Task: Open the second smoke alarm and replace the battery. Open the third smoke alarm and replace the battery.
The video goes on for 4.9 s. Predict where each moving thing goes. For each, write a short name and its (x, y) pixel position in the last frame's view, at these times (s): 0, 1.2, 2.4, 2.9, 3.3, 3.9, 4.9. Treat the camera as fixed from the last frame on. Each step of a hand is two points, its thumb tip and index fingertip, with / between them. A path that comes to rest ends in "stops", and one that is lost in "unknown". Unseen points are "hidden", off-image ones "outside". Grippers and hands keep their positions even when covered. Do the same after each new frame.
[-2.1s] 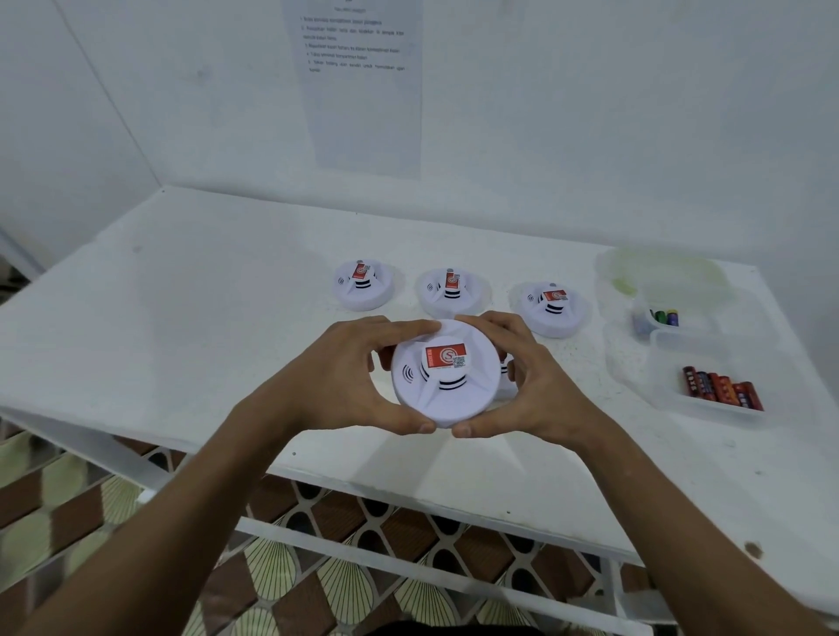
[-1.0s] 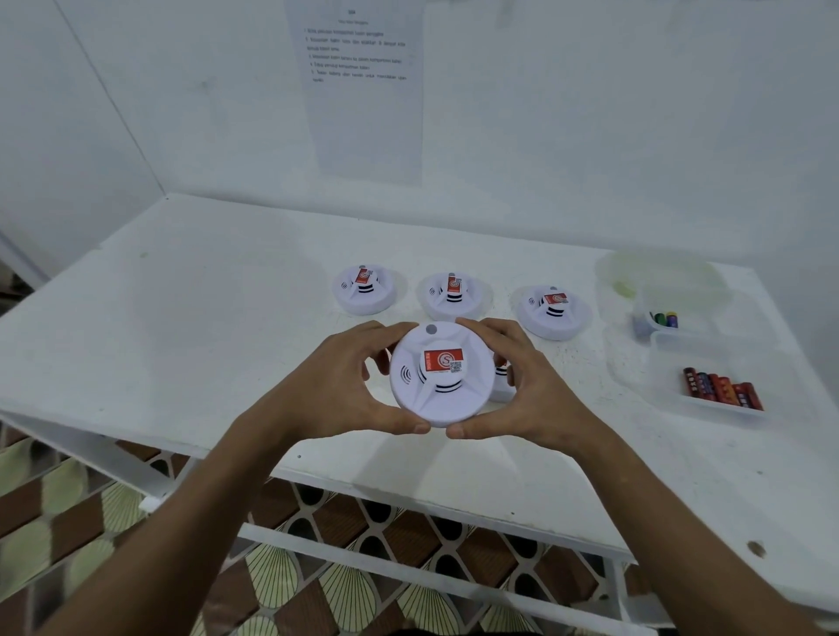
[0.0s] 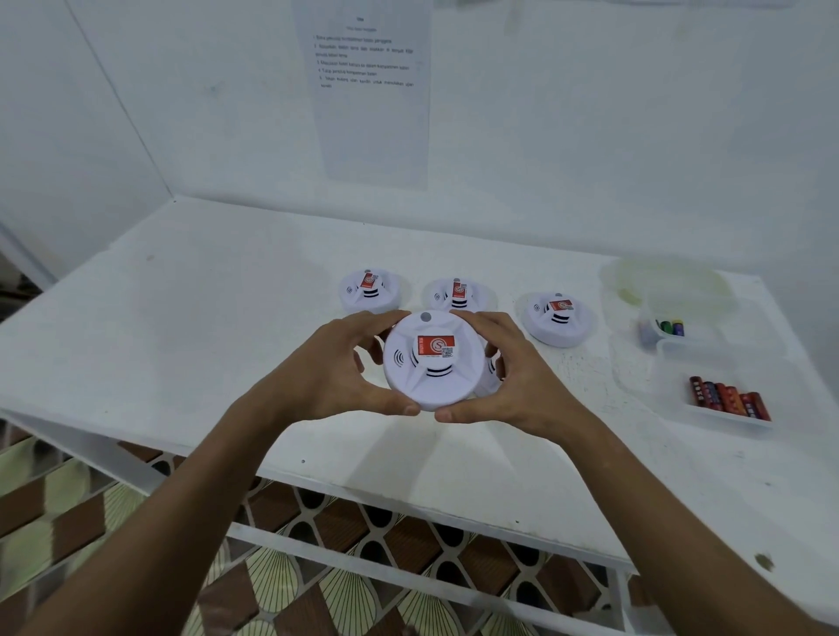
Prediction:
white round smoke alarm: (434, 359) (402, 347) (399, 357) stops
white round smoke alarm: (370, 291) (370, 291) (370, 291) (376, 279) (500, 276) (750, 319) (758, 350)
white plastic cover plate: hidden hidden hidden hidden hidden (746, 315) (756, 344)
left hand: (422, 405)/(431, 316) (388, 382)/(398, 321) (354, 308)/(343, 254) (364, 305)/(362, 269) (486, 297)/(490, 243) (738, 371)/(733, 255) (766, 380)/(735, 317)
right hand: (436, 414)/(443, 311) (400, 388)/(415, 323) (366, 309)/(384, 255) (375, 312)/(393, 258) (496, 326)/(504, 232) (732, 381)/(737, 275) (736, 400)/(759, 306)

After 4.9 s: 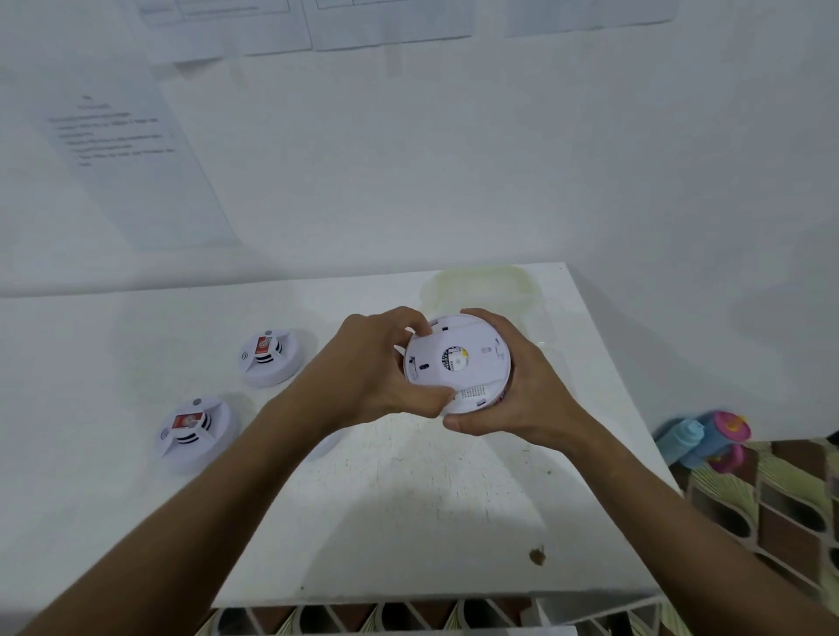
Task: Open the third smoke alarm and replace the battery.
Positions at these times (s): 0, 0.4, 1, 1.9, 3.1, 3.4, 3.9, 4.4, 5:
white round smoke alarm: (458, 365) (462, 368) (523, 391) (487, 383) (488, 374) (524, 351) (585, 339) (588, 343) (578, 351)
white plastic cover plate: (456, 359) (460, 364) (411, 446) (415, 452) stops
black AA battery: hidden hidden (492, 391) (453, 384) (457, 373) (494, 352) (539, 301) hidden hidden
black AA battery: hidden hidden (508, 389) (468, 384) (472, 375) (507, 351) (566, 338) (568, 344) (557, 350)
left hand: (452, 397)/(432, 338) (455, 404)/(443, 342) (407, 481)/(395, 432) (461, 397)/(461, 359) (451, 369)/(467, 355) (501, 387)/(503, 341) (522, 282)/(527, 295) (484, 318)/(469, 332) (559, 383)/(563, 322)
right hand: (448, 417)/(457, 321) (453, 421)/(465, 324) (522, 456)/(520, 356) (480, 443)/(484, 341) (479, 423)/(485, 336) (506, 401)/(521, 319) (572, 386)/(585, 308) (579, 391)/(589, 314) (569, 401)/(581, 313)

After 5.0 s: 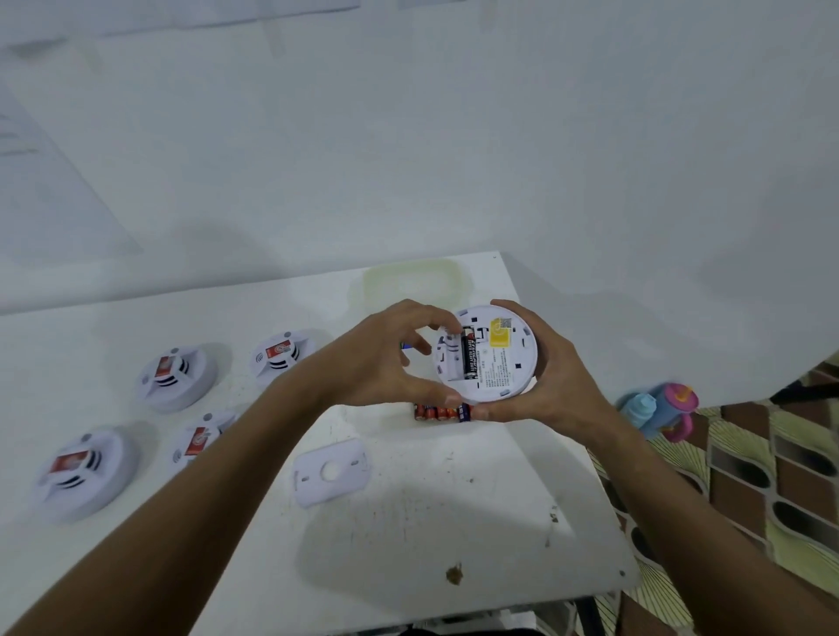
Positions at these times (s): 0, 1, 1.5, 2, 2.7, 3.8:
white round smoke alarm: (486, 354) (479, 355) (514, 352) (518, 364) (521, 394) (499, 389)
black AA battery: (469, 353) (460, 356) (416, 333) (427, 340) stops
red AA battery: (418, 399) (418, 399) (418, 399) (418, 399) (419, 402) (467, 390)
left hand: (458, 394)/(464, 326) (460, 336)/(445, 334) (418, 314)/(414, 310) (418, 331)/(412, 319) (428, 416)/(420, 382) (480, 410)/(465, 331)
right hand: (477, 409)/(490, 312) (470, 408)/(478, 318) (498, 397)/(518, 318) (504, 419)/(522, 330) (514, 453)/(523, 353) (489, 445)/(496, 348)

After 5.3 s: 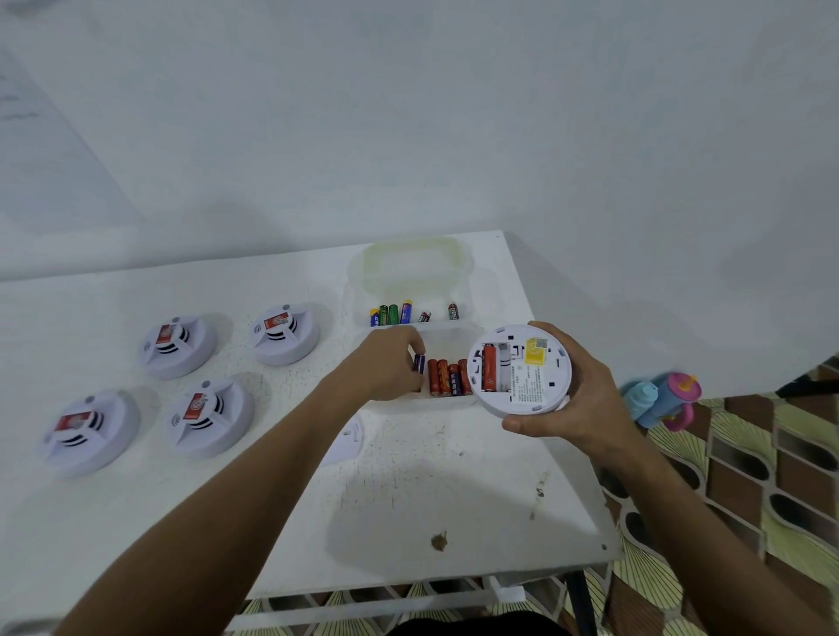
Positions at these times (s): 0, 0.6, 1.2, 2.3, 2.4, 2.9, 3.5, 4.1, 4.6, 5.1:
white round smoke alarm: (519, 370) (479, 362) (397, 374) (414, 393) (418, 395) (400, 385) (308, 397) (158, 419) (7, 465) outside
white plastic cover plate: (345, 441) (345, 441) (345, 441) (323, 439) (323, 440) (291, 372) (298, 391) (160, 414) (9, 457) outside
red AA battery: (489, 367) (444, 370) (362, 384) (379, 402) (383, 405) (365, 396) hidden hidden hidden hidden
blue and red AA battery: (418, 363) (455, 350) (376, 377) (394, 399) (396, 402) (379, 392) hidden hidden hidden hidden
left hand: (424, 379)/(422, 352) (457, 339)/(443, 309) (380, 427)/(378, 333) (327, 474)/(310, 404) (325, 472)/(311, 418) (310, 400)/(277, 366) (294, 432)/(290, 367) (123, 461)/(159, 372) outside outside
right hand: (505, 420)/(521, 327) (466, 420)/(478, 319) (398, 437)/(390, 330) (419, 463)/(410, 351) (425, 468)/(411, 356) (408, 453)/(393, 347) (297, 465)/(321, 342) (146, 488)/(176, 365) outside/(42, 401) outside/(13, 394)

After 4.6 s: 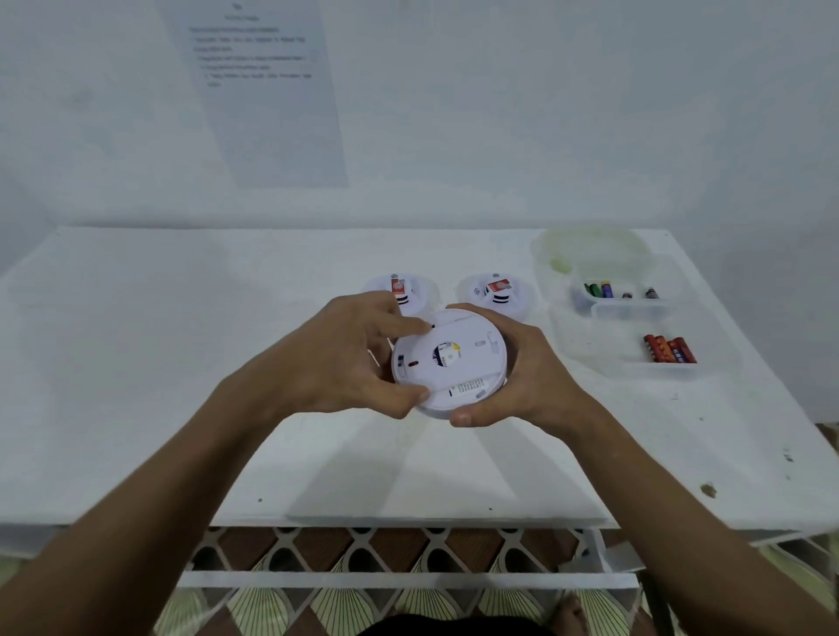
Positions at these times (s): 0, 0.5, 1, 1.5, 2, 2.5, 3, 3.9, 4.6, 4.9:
white round smoke alarm: (450, 362) (428, 348) (400, 366) (407, 352) (391, 364) (385, 367) (375, 365) (382, 351) stops
white plastic cover plate: (448, 355) (422, 339) (408, 365) hidden hidden hidden hidden hidden hidden hidden
left hand: (420, 396)/(446, 338) (403, 409)/(402, 308) (386, 405)/(388, 306) (391, 412)/(395, 305) (379, 418)/(388, 323) (375, 421)/(381, 324) (362, 418)/(368, 326) (370, 400)/(376, 312) (369, 397)/(373, 307) (364, 393)/(368, 304)
right hand: (451, 412)/(441, 316) (426, 397)/(420, 307) (402, 430)/(395, 308) (405, 413)/(411, 304) (401, 430)/(398, 312) (395, 434)/(391, 316) (381, 429)/(380, 315) (389, 412)/(392, 306) (388, 408)/(391, 302) (381, 403)/(387, 300)

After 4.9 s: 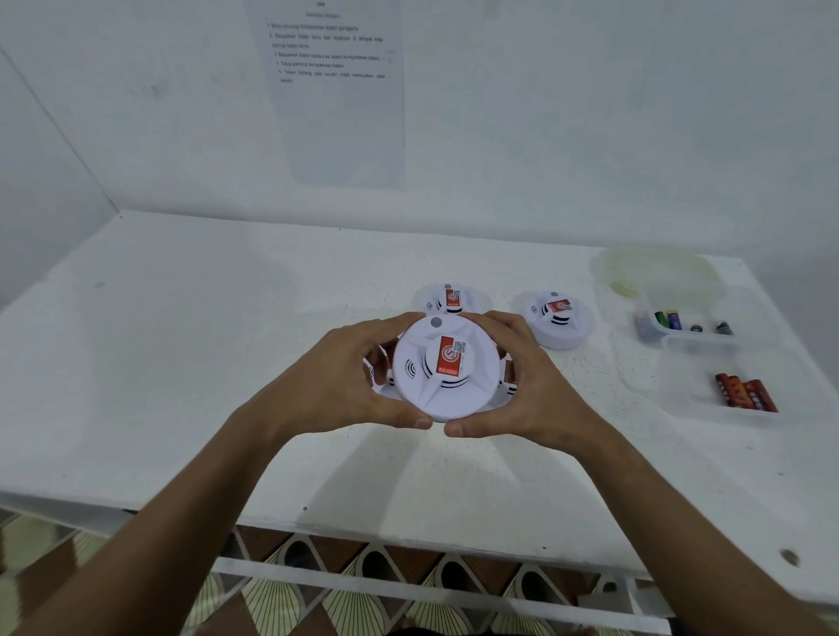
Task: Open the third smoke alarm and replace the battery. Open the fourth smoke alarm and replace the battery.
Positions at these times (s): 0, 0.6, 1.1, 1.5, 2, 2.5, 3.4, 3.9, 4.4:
white round smoke alarm: (446, 367) (427, 350) (362, 285) (337, 301) (335, 303) (345, 305) stops
white round smoke alarm: (451, 299) (451, 299) (451, 299) (451, 299) (451, 299) (451, 299) (483, 302) (645, 291) (718, 300)
left hand: (429, 415)/(437, 320) (413, 397)/(426, 313) (355, 322)/(362, 264) (328, 332)/(335, 285) (330, 333)/(330, 290) (361, 299)/(351, 255) (471, 332)/(474, 277) (612, 322)/(616, 240) (706, 346)/(703, 253)
right hand: (448, 428)/(455, 317) (432, 408)/(437, 303) (362, 332)/(370, 260) (342, 341)/(346, 285) (343, 333)/(356, 291) (399, 315)/(414, 262) (481, 342)/(490, 266) (633, 336)/(645, 244) (720, 360)/(714, 254)

